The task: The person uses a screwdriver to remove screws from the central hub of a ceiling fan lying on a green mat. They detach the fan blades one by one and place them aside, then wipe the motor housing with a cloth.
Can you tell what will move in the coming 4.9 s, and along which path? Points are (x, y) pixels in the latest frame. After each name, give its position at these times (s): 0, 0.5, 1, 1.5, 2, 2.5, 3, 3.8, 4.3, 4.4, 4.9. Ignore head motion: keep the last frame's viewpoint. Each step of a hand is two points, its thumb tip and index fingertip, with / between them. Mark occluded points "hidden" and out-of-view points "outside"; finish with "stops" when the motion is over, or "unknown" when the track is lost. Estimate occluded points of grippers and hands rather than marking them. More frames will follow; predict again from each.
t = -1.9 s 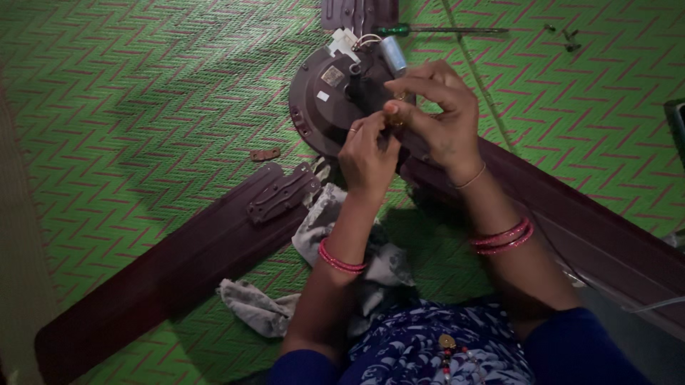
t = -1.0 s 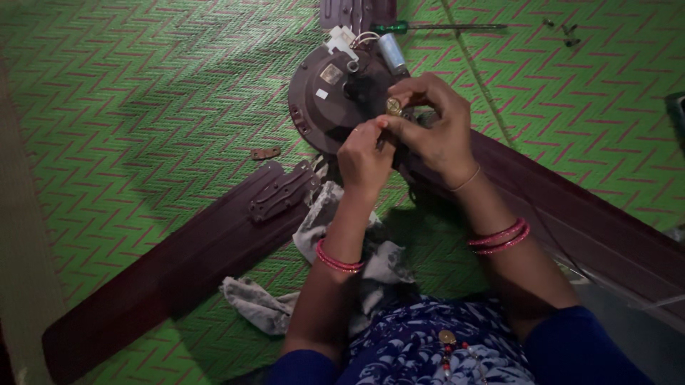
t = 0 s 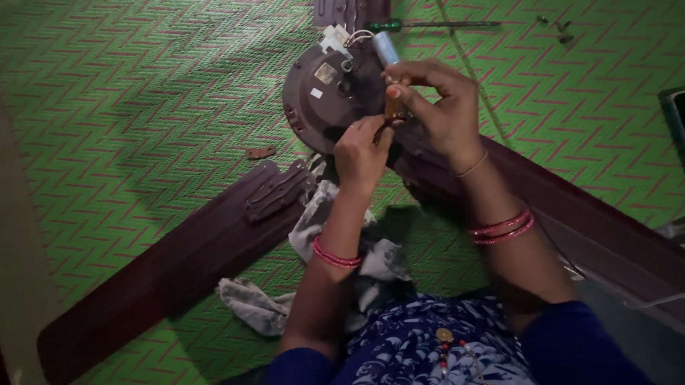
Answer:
yellow-handled screwdriver: (393, 105) (391, 110) (333, 107) (335, 116) (332, 120) (335, 119) stops
left hand: (389, 127)/(385, 118) (390, 127)/(388, 118) (364, 116)/(364, 115) (361, 117)/(360, 113) (360, 117)/(358, 111) (365, 117)/(364, 111) stops
right hand: (392, 88)/(393, 69) (394, 98)/(386, 85) (397, 125)/(401, 119) (387, 134)/(397, 128) (391, 136)/(396, 127) (386, 134)/(402, 128) (394, 134)/(395, 124) (391, 133)/(405, 127) (394, 135)/(398, 127) (392, 136)/(396, 126) (421, 90)/(464, 24)

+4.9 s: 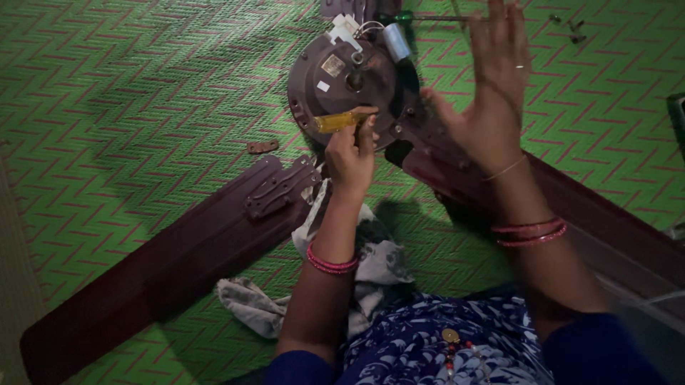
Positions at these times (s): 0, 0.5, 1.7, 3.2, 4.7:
yellow-handled screwdriver: (342, 121) (341, 121) (370, 115) (393, 106) (400, 108)
left hand: (371, 118)/(373, 112) (371, 118)/(372, 112) (388, 131)/(382, 128) (395, 129)/(393, 119) (402, 121)/(385, 126)
right hand: (428, 91)/(475, 25) (414, 126)/(419, 99) (397, 143)/(402, 108) (400, 99)/(383, 76) (407, 92)/(405, 73)

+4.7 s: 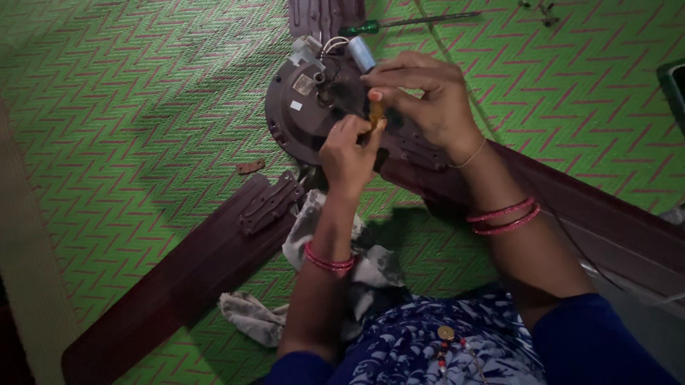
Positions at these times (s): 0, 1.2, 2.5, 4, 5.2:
yellow-handled screwdriver: (376, 111) (378, 108) (312, 122) (457, 59) (453, 58)
left hand: (383, 123)/(367, 130) (376, 127)/(368, 118) (338, 123)/(337, 119) (369, 147)/(371, 127) (372, 136)/(365, 135)
right hand: (376, 96)/(371, 78) (372, 93)/(365, 79) (375, 142)/(377, 131) (436, 84)/(420, 80) (433, 84)/(417, 78)

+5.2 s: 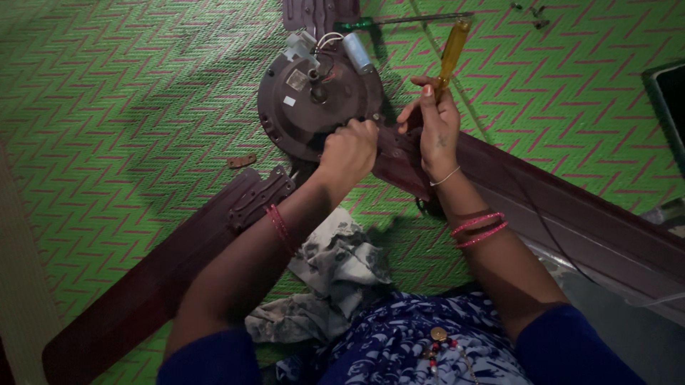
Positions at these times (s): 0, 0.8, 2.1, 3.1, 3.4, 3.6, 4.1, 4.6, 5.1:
yellow-handled screwdriver: (449, 60) (454, 57) (449, 62) (447, 59) (445, 60) (445, 60) (445, 60) (445, 58) (408, 86)
left hand: (367, 135)/(360, 134) (368, 144)/(366, 127) (372, 141)/(363, 130) (358, 151)/(367, 128) (361, 146)/(366, 127) (360, 141)/(361, 130) (373, 135)/(357, 137) (357, 133)/(350, 131) (381, 118)/(376, 88)
right hand: (429, 84)/(413, 79) (432, 82)/(417, 79) (429, 85)/(415, 83) (428, 84)/(413, 81) (425, 85)/(410, 82) (424, 85)/(409, 82) (425, 86)/(410, 82) (433, 85)/(412, 87) (386, 117)/(388, 119)

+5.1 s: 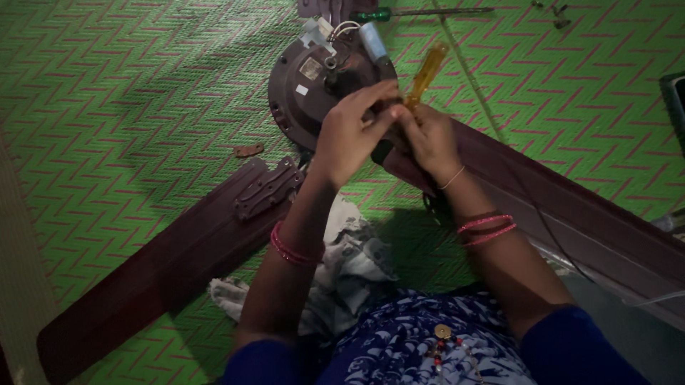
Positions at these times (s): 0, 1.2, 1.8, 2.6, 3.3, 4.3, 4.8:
yellow-handled screwdriver: (424, 79) (381, 81) (393, 73) (372, 82) (361, 83) (392, 89) (393, 86)
left hand: (395, 111)/(392, 80) (384, 101)/(370, 77) (397, 91)/(385, 54) (391, 92)/(367, 81) (377, 99)/(367, 83) (396, 106)/(389, 85) (396, 104)/(382, 94)
right hand: (398, 110)/(399, 112) (406, 95)/(399, 92) (412, 90)/(405, 89) (399, 100)/(397, 95) (408, 89)/(404, 84) (388, 68)/(378, 49) (405, 62)/(374, 47)

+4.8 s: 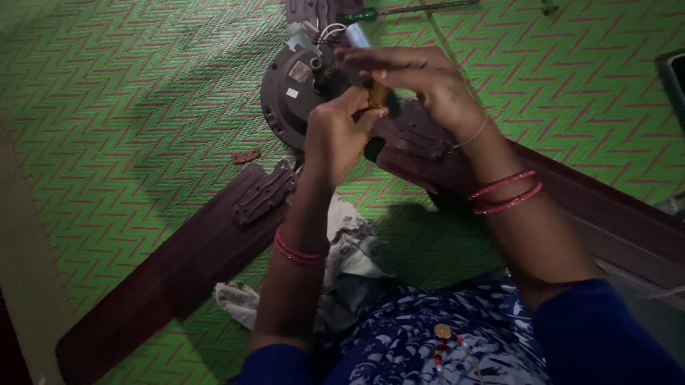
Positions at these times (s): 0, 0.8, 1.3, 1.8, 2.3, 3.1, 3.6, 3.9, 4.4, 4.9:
yellow-handled screwdriver: (378, 94) (376, 86) (372, 89) (368, 85) (363, 89) (307, 85) (318, 96) (324, 97) (330, 100) (332, 102)
left hand: (383, 111)/(369, 101) (384, 112)/(376, 97) (378, 108)/(361, 79) (375, 109)/(360, 90) (370, 111)/(364, 99) (335, 93)/(327, 84) (328, 105)/(317, 103) (333, 109)/(322, 108) (337, 111)/(326, 106) (337, 113)/(325, 107)
right hand: (384, 72)/(353, 58) (382, 64)/(365, 56) (388, 71)/(360, 69) (364, 90)/(362, 65) (366, 88)/(353, 70) (380, 103)/(382, 83) (367, 133)/(376, 122) (374, 132)/(371, 124) (371, 133)/(378, 122) (368, 135)/(375, 122)

